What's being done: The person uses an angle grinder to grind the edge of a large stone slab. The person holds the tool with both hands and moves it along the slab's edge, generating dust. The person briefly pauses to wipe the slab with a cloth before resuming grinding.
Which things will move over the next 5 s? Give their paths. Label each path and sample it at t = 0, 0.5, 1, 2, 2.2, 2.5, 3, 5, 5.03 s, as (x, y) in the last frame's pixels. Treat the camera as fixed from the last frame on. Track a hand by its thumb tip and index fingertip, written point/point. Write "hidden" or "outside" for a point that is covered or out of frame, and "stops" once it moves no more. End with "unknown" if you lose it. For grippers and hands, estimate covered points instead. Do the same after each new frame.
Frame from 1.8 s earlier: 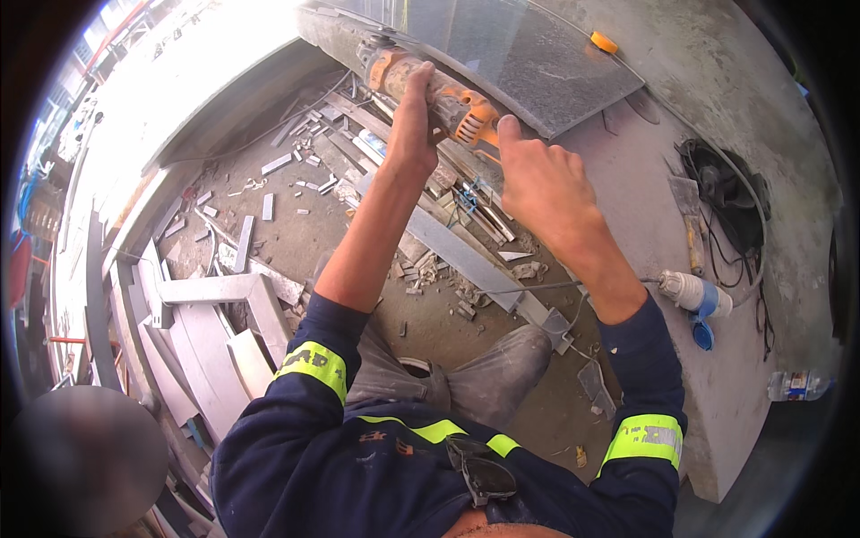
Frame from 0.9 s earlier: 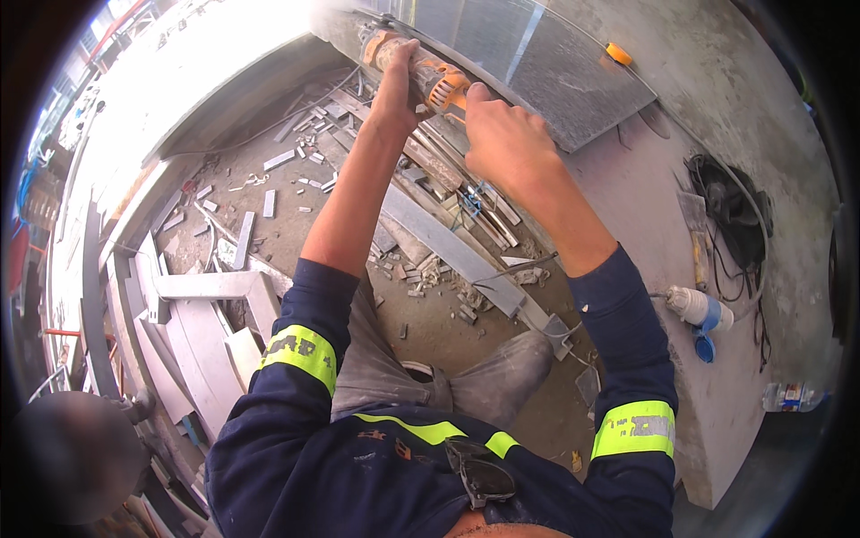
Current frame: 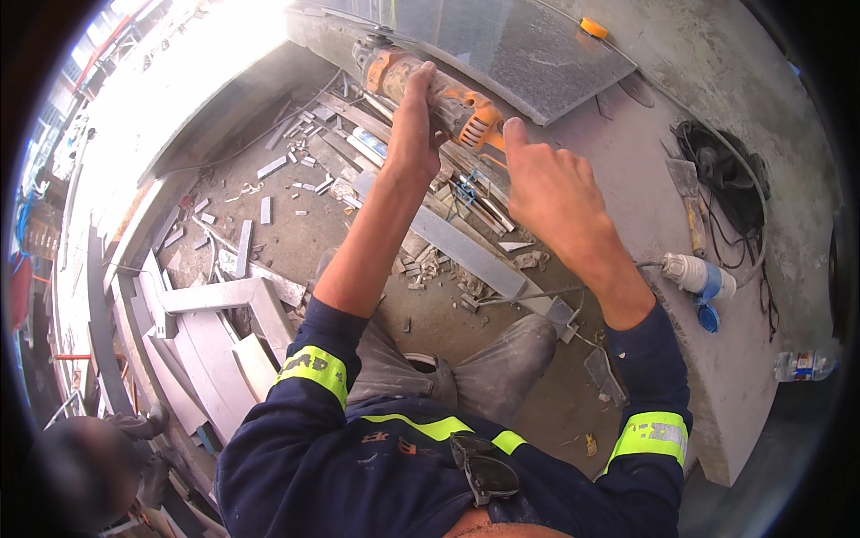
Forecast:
orange angle grinder: (443, 98) (415, 78) (396, 66) (397, 69) (428, 89) (448, 102) (452, 104) (416, 87) (420, 90)
left hand: (426, 69)/(445, 73) (400, 51)/(425, 57) (384, 37)/(411, 47) (387, 39)/(413, 48) (410, 56)/(432, 65) (429, 68)/(449, 75) (431, 68)/(452, 78) (396, 54)/(424, 63) (400, 57)/(429, 66)
right hand: (526, 179)/(523, 143) (492, 143)/(486, 113) (457, 119)/(458, 96) (463, 124)/(463, 100) (504, 158)/(499, 126) (532, 175)/(525, 146) (536, 178)/(528, 146) (484, 155)/(480, 121) (492, 164)/(488, 129)

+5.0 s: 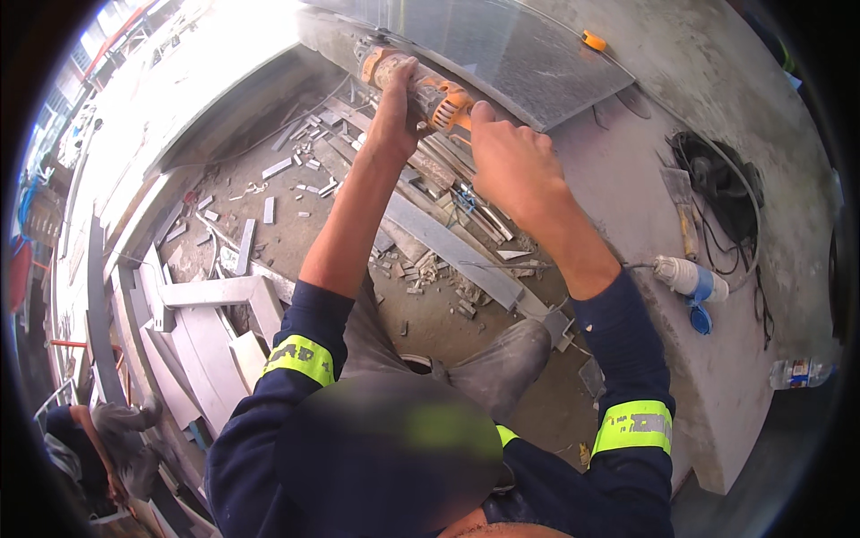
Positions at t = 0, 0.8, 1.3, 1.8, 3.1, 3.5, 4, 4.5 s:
orange angle grinder: (426, 91) (418, 76) (425, 81) (429, 88) (454, 106) (462, 111) (432, 88) (429, 88)
left hand: (409, 60)/(436, 70) (411, 50)/(431, 62) (416, 58)/(436, 68) (423, 61)/(442, 74) (444, 73)/(462, 83) (450, 79)/(465, 88) (420, 58)/(439, 67) (420, 60)/(439, 70)
right hand: (492, 163)/(489, 130) (486, 144)/(481, 111) (497, 151)/(492, 117) (502, 163)/(502, 131) (533, 177)/(528, 151) (543, 189)/(537, 158) (501, 153)/(497, 126) (496, 157)/(495, 127)

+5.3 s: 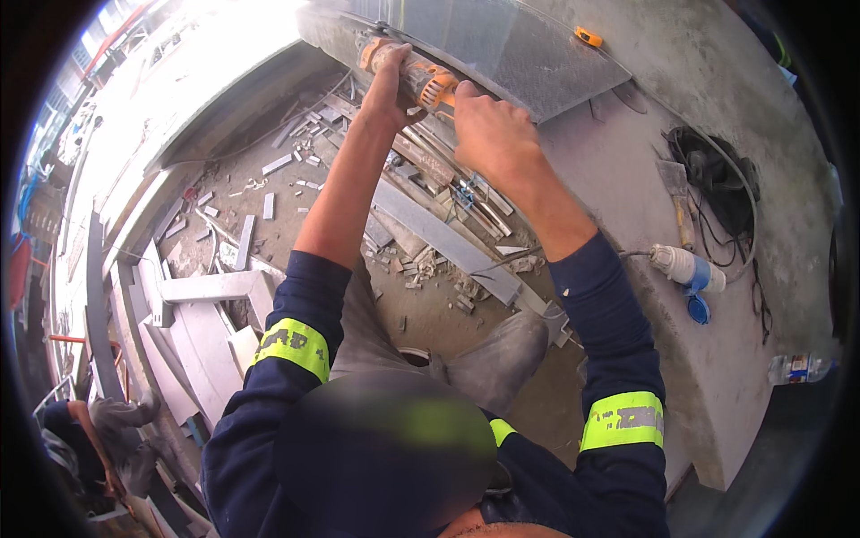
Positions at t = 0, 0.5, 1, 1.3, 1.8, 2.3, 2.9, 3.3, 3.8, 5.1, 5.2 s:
orange angle grinder: (417, 75) (461, 112) (460, 110) (435, 88) (421, 76) (446, 96) (440, 91) (470, 116) (469, 114) (451, 101) (440, 94)
left hand: (408, 45)/(427, 60) (450, 77)/(466, 89) (447, 76)/(461, 87) (425, 59)/(444, 70) (411, 49)/(427, 63) (434, 65)/(452, 77) (428, 61)/(444, 74) (462, 83)/(473, 95) (456, 87)/(476, 95) (438, 72)/(457, 81) (428, 63)/(451, 72)
right hand: (473, 130)/(474, 109) (540, 186)/(534, 155) (534, 179)/(533, 153) (504, 153)/(500, 128) (478, 130)/(478, 111) (516, 166)/(513, 139) (507, 158)/(504, 131) (546, 192)/(544, 167) (549, 185)/(543, 157) (524, 172)/(519, 145) (511, 157)/(506, 132)

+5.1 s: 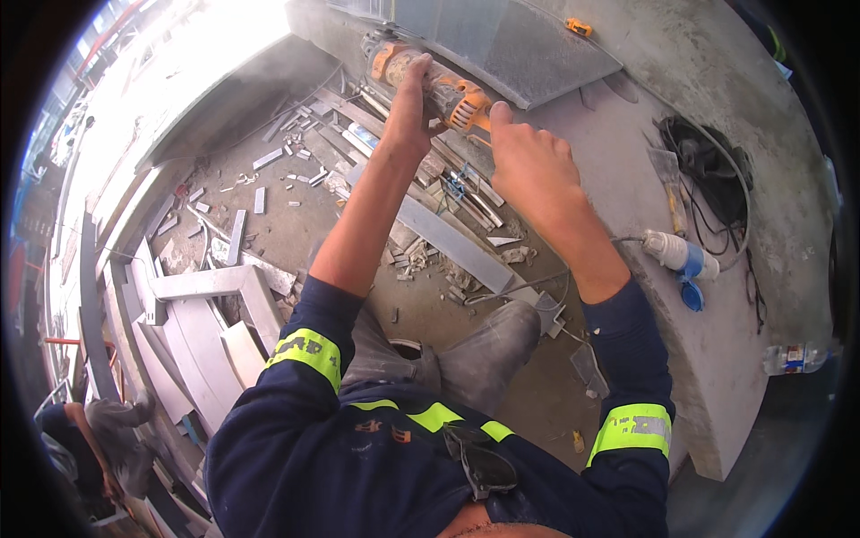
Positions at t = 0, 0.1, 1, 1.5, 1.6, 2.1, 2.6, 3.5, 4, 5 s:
orange angle grinder: (439, 89) (429, 82) (463, 107) (467, 110) (458, 102) (420, 74) (459, 103) (460, 103) (477, 120) (416, 70)
left hand: (426, 61)/(446, 70) (417, 52)/(440, 61) (450, 75)/(466, 87) (454, 77)/(468, 92) (445, 70)/(457, 81) (408, 45)/(424, 53) (442, 70)/(453, 80) (446, 71)/(459, 83) (463, 86)/(473, 96) (408, 44)/(431, 56)
right hand: (513, 158)/(508, 131) (500, 144)/(495, 118) (541, 182)/(538, 150) (544, 186)/(539, 151) (536, 173)/(532, 145) (482, 130)/(481, 107) (531, 178)/(530, 148) (534, 180)/(532, 148) (554, 202)/(552, 164) (477, 127)/(477, 104)

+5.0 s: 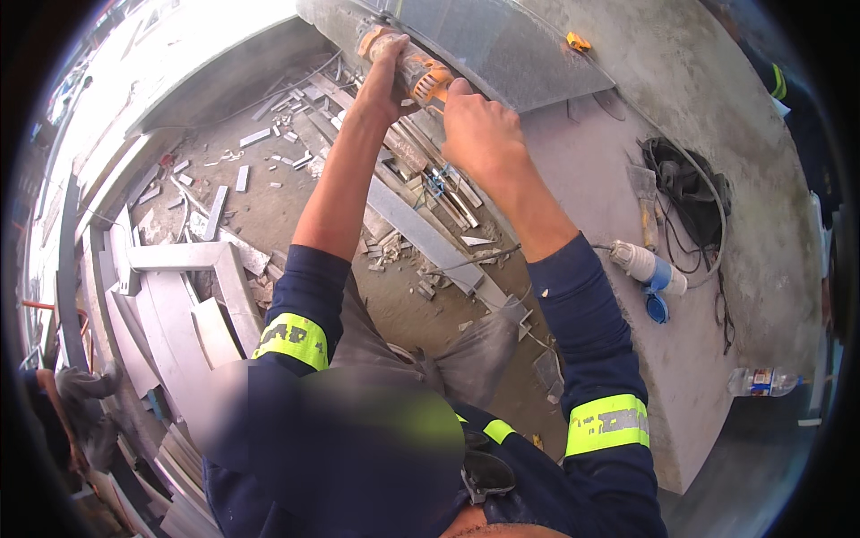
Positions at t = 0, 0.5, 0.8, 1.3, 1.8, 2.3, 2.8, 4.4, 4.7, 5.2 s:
orange angle grinder: (411, 66) (441, 96) (417, 72) (446, 103) (415, 71) (451, 107) (421, 76) (452, 114) (437, 91) (422, 78)
left hand: (407, 40)/(428, 53) (439, 66)/(446, 72) (416, 45)/(435, 55) (443, 72)/(453, 82) (416, 43)/(431, 57) (447, 75)/(455, 87) (420, 46)/(433, 59) (451, 82)/(459, 95) (435, 61)/(445, 71) (423, 48)/(435, 61)
right hand: (461, 126)/(465, 104) (498, 165)/(500, 142) (465, 128)/(469, 110) (504, 184)/(506, 154) (461, 131)/(467, 109) (512, 192)/(512, 157) (470, 134)/(472, 114) (512, 199)/(514, 166) (493, 167)/(494, 137) (471, 151)/(475, 118)

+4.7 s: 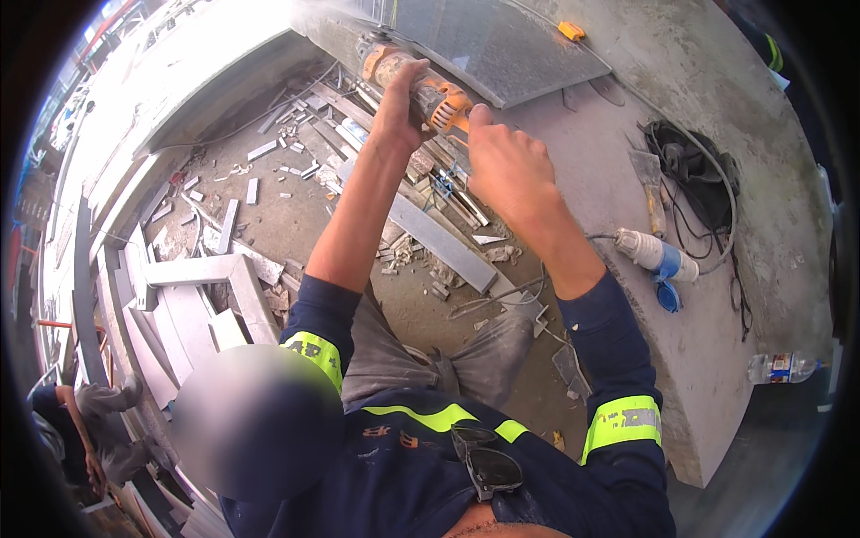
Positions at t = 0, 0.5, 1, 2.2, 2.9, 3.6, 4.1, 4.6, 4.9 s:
orange angle grinder: (427, 91) (411, 80) (458, 123) (427, 92) (462, 125) (436, 103) (415, 83) (450, 117) (463, 127)
left hand: (423, 62)/(435, 71) (410, 51)/(425, 62) (453, 87)/(463, 98) (424, 61)/(439, 70) (459, 91)/(466, 101) (434, 68)/(445, 80) (416, 53)/(435, 63) (446, 83)/(457, 95) (458, 92)/(468, 106)
right hand: (489, 163)/(488, 133) (466, 148)/(468, 115) (529, 198)/(527, 170) (486, 162)/(487, 132) (532, 204)/(531, 173) (500, 168)/(500, 144) (470, 143)/(472, 119) (515, 196)/(515, 162) (531, 203)/(531, 178)

